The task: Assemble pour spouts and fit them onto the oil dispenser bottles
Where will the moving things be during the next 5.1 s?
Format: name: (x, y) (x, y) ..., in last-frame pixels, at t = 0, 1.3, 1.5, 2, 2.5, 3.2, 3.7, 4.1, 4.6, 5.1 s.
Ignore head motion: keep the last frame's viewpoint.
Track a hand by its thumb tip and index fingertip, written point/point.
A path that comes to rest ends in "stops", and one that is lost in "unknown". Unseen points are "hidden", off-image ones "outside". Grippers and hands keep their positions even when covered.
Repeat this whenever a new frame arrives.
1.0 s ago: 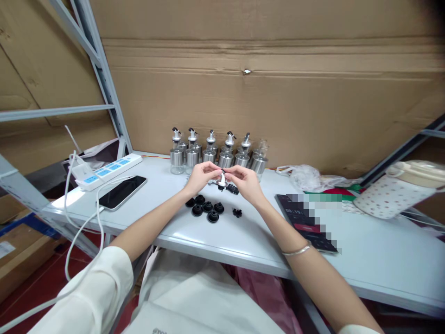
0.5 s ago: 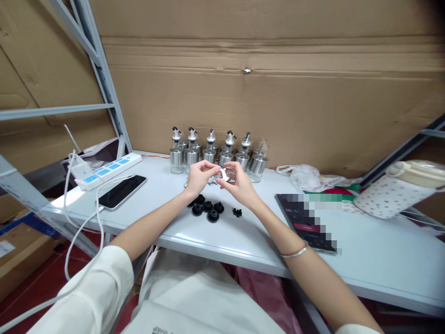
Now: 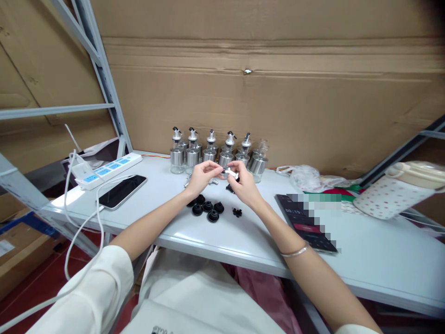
silver pour spout with black lever and stopper: (230, 173) (233, 175) (234, 175) (233, 175) (233, 175) (232, 177) (232, 181) (236, 175) (258, 163) (265, 158)
glass oil bottle with steel sleeve: (258, 165) (258, 165) (258, 165) (258, 165) (258, 165) (258, 165) (258, 165) (258, 165) (258, 165) (259, 174)
left hand: (226, 170)/(220, 170) (228, 176)/(229, 175) (228, 175)/(228, 173) (228, 175)/(229, 170) (227, 176)/(231, 170) (219, 179)/(231, 175) (220, 180)/(231, 178) (221, 179)/(232, 173) (221, 190)/(228, 190) (219, 192)/(225, 193)
right hand: (229, 176)/(228, 168) (223, 179)/(235, 168) (223, 177)/(237, 165) (223, 177)/(236, 165) (223, 178)/(235, 166) (221, 180)/(234, 169) (221, 180)/(234, 174) (226, 174)/(239, 171) (249, 163)/(268, 146) (259, 157)/(264, 155)

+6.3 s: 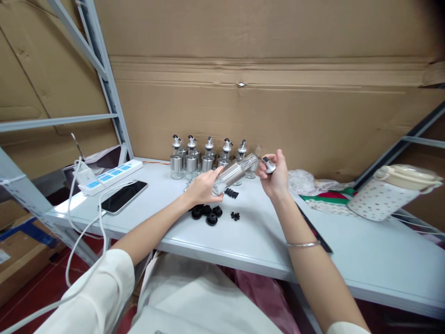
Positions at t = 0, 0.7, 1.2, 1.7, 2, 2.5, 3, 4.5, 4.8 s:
silver pour spout with black lever and stopper: (269, 166) (269, 164) (267, 165) (266, 167) (265, 166) (266, 162) (260, 160) (279, 156) (271, 161)
glass oil bottle with steel sleeve: (233, 174) (233, 180) (233, 180) (232, 180) (233, 182) (235, 183) (231, 182) (255, 177) (257, 185)
left hand: (221, 193)/(224, 167) (218, 194)/(223, 172) (218, 192)/(223, 171) (219, 194)/(223, 173) (220, 196)/(224, 174) (227, 201)/(229, 176) (224, 200)/(227, 175) (206, 168)/(205, 160) (193, 164)/(186, 151)
right hand: (278, 148)/(266, 159) (291, 150)/(271, 160) (274, 150)/(268, 157) (277, 156)/(271, 161) (278, 157)/(268, 161) (267, 154)/(263, 159) (260, 157)/(256, 159) (269, 156)/(284, 143) (263, 160)/(276, 145)

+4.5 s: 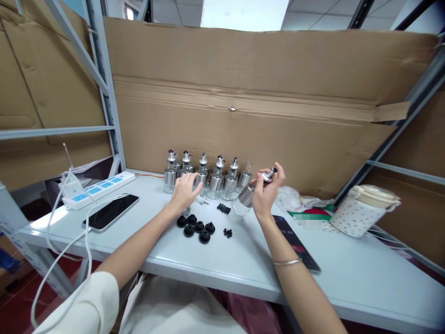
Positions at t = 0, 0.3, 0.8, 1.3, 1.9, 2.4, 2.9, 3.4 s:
silver pour spout with black lever and stopper: (268, 175) (261, 179) (248, 165) stops
glass oil bottle with steel sleeve: (248, 196) (249, 202) (244, 185) stops
left hand: (201, 183)/(200, 175) (187, 178)/(182, 166) (183, 181)/(175, 169) (183, 183)/(179, 172) (186, 186)/(179, 173) (202, 201)/(203, 190) (205, 203)/(205, 197) (211, 201)/(210, 198)
right hand: (259, 175)/(272, 164) (253, 178)/(265, 165) (241, 191)/(244, 174) (235, 197)/(236, 184) (236, 196)/(235, 186) (224, 196)/(219, 192) (216, 201)/(212, 199) (216, 196)/(213, 195)

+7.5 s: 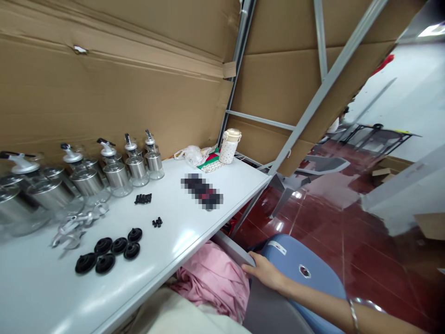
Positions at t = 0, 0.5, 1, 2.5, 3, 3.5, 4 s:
silver spout body: hidden hidden (133, 306) (143, 250) (134, 247) stops
right hand: (240, 266)/(240, 264) (241, 262)/(241, 259) (220, 251)/(222, 253) (167, 222)/(162, 223) (163, 225)/(161, 224) (163, 224)/(164, 225) (164, 224)/(160, 221)

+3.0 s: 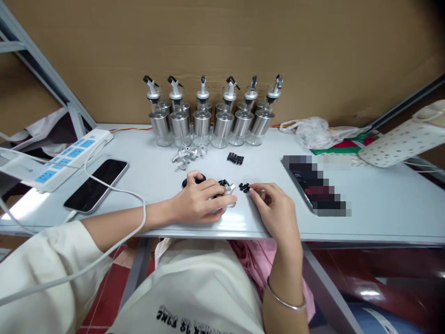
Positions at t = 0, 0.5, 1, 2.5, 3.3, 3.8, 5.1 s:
silver spout body: (229, 194) (228, 195) (228, 193) (229, 193) (228, 189) (229, 194) (245, 189)
tiny black plug: (249, 189) (249, 192) (254, 190) (237, 188) (235, 186) hidden hidden
left hand: (223, 203)/(234, 199) (223, 205)/(233, 200) (221, 205)/(232, 199) (219, 205)/(231, 202) (213, 201)/(228, 200) (214, 203)/(231, 200) (213, 200)/(218, 205)
right hand: (252, 191)/(248, 189) (252, 190)/(251, 191) (255, 191)/(250, 185) (237, 191)/(236, 184) (237, 191)/(235, 188) (236, 191)/(230, 185) (253, 188)/(255, 190)

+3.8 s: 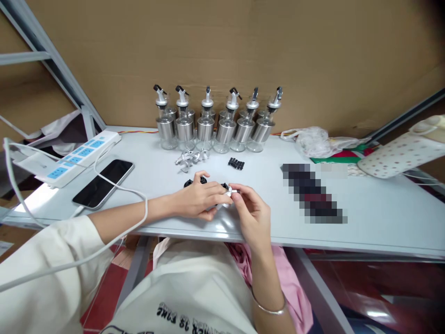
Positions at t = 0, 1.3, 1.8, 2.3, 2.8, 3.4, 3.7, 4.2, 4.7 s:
silver spout body: (229, 196) (244, 192) (237, 192) (237, 193) (236, 192) (225, 180) (222, 150) (217, 147) (217, 146)
black ribbed stopper: hidden (224, 196) (223, 193) (224, 193) (222, 194) (214, 183) (218, 154) (217, 152) (217, 149)
left hand: (214, 204)/(230, 202) (214, 200)/(217, 205) (213, 195)/(214, 199) (215, 197)/(220, 194) (214, 198)/(233, 180) (206, 190)/(222, 171) (215, 159)/(221, 144) (215, 155)/(220, 144) (214, 154)/(217, 138)
right hand: (235, 193)/(229, 187) (252, 191)/(253, 193) (245, 194)/(249, 196) (244, 194)/(249, 196) (243, 194)/(246, 197) (232, 179)/(238, 183) (228, 148)/(228, 153) (222, 155)/(217, 147) (223, 161)/(218, 143)

